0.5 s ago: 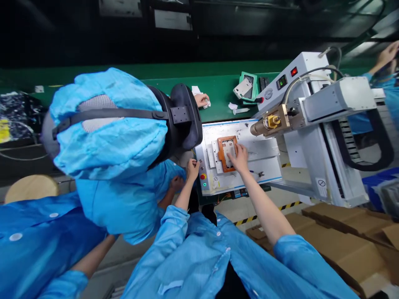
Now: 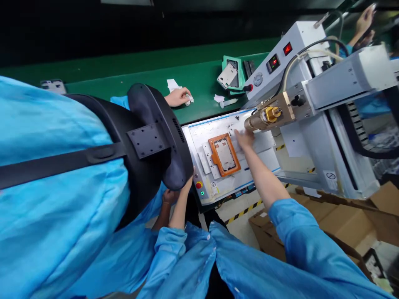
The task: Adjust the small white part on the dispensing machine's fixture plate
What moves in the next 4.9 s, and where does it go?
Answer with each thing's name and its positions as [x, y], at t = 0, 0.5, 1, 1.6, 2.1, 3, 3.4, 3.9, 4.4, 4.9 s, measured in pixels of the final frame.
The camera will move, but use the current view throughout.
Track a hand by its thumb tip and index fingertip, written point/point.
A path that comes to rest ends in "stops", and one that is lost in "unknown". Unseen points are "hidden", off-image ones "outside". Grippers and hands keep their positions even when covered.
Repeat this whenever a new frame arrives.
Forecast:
small white part with black marks: [238, 120] [243, 125] [247, 139] [251, 126] [251, 126] [250, 129] [253, 129] hidden hidden hidden
right hand: [234, 131]/[241, 128] [237, 129]/[245, 127] [241, 143]/[249, 136] [243, 129]/[250, 125] [244, 131]/[251, 127] [241, 134]/[250, 128] stops

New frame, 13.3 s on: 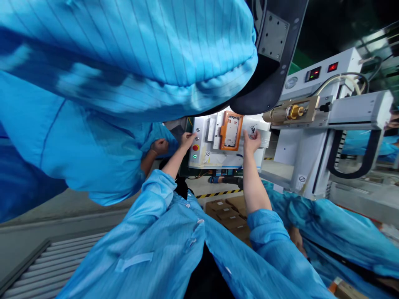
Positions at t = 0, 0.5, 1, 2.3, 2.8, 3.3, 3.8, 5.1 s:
small white part with black marks: [253, 130] [256, 126] [258, 125] [254, 145] [251, 135] [250, 135] [250, 129] [250, 129]
left hand: [199, 133]/[193, 134] [198, 133]/[194, 134] [195, 133]/[192, 135] [196, 134]/[192, 136] [198, 134]/[192, 139] [200, 124]/[197, 121] [268, 89]/[270, 85] unknown
right hand: [245, 131]/[255, 131] [249, 127]/[259, 127] [251, 122]/[259, 123] [250, 144]/[255, 147] [245, 136]/[253, 136] [245, 136]/[253, 136] [254, 146]/[254, 141] [256, 140]/[259, 135]

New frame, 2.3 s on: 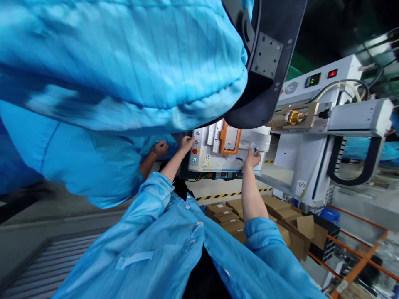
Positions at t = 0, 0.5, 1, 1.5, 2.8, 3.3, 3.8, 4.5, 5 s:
small white part with black marks: [254, 149] [251, 139] [250, 139] [250, 133] [250, 133] [250, 133] [250, 133] [250, 133] [248, 139]
left hand: [196, 137]/[192, 140] [198, 138]/[192, 143] [199, 128]/[197, 125] [268, 94]/[270, 90] unknown
right hand: [249, 148]/[255, 151] [245, 140]/[253, 140] [245, 140]/[253, 140] [254, 150]/[254, 145] [256, 144]/[260, 138] [258, 144]/[260, 139] [255, 146]/[259, 139] [251, 146]/[251, 144] [241, 139]/[251, 140]

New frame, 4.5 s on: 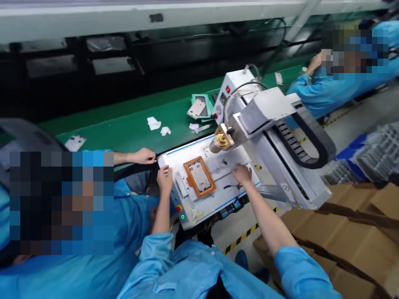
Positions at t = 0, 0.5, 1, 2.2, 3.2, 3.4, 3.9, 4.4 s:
small white part with black marks: [224, 163] [226, 164] [229, 170] [224, 152] hidden hidden hidden hidden
left hand: [170, 167]/[169, 165] [178, 181]/[168, 179] [176, 189]/[173, 187] [179, 187]/[177, 191] unknown
right hand: [232, 169]/[233, 165] [219, 169]/[231, 163] [225, 174]/[233, 169] [218, 158]/[228, 151] [218, 156]/[226, 150] unknown

